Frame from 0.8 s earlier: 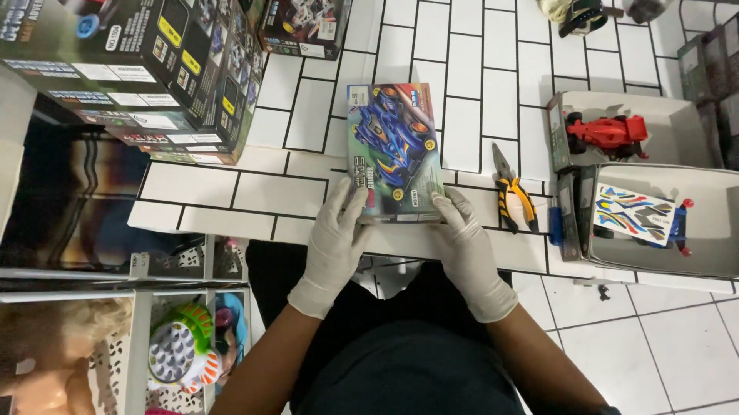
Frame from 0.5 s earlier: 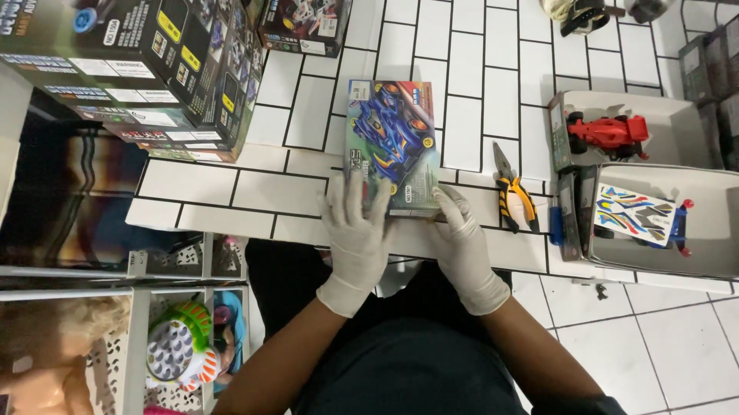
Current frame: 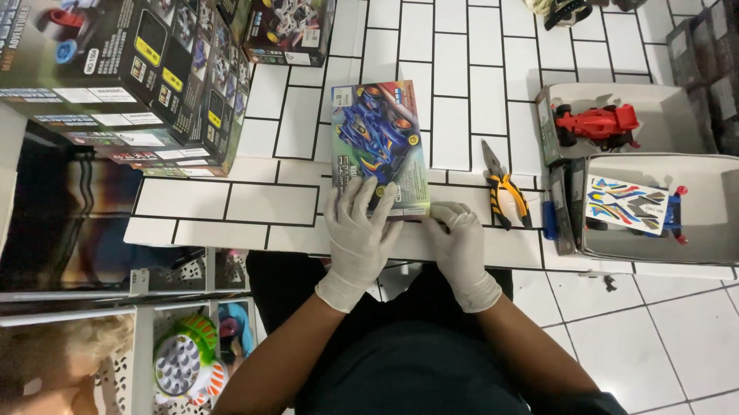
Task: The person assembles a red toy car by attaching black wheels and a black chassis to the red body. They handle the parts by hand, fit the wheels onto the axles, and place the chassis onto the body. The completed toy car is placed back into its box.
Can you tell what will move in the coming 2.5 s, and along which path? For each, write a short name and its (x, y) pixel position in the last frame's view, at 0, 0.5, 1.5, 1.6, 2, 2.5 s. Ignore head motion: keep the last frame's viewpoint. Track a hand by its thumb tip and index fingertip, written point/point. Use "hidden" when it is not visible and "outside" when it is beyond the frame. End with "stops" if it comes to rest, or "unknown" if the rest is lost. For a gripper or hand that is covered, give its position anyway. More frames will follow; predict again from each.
blue toy car box: (379, 149) (381, 149) (374, 154) (372, 148) (319, 31) outside
left hand: (398, 216)/(395, 184) (395, 223)/(399, 189) (350, 203)/(333, 179) (342, 197)/(326, 174) (304, 139)/(271, 113) (333, 143)/(300, 123)
right hand: (417, 216)/(423, 213) (422, 233)/(429, 189) (404, 200)/(410, 178) (400, 195)/(411, 176) (340, 63)/(357, 58) (283, 40)/outside

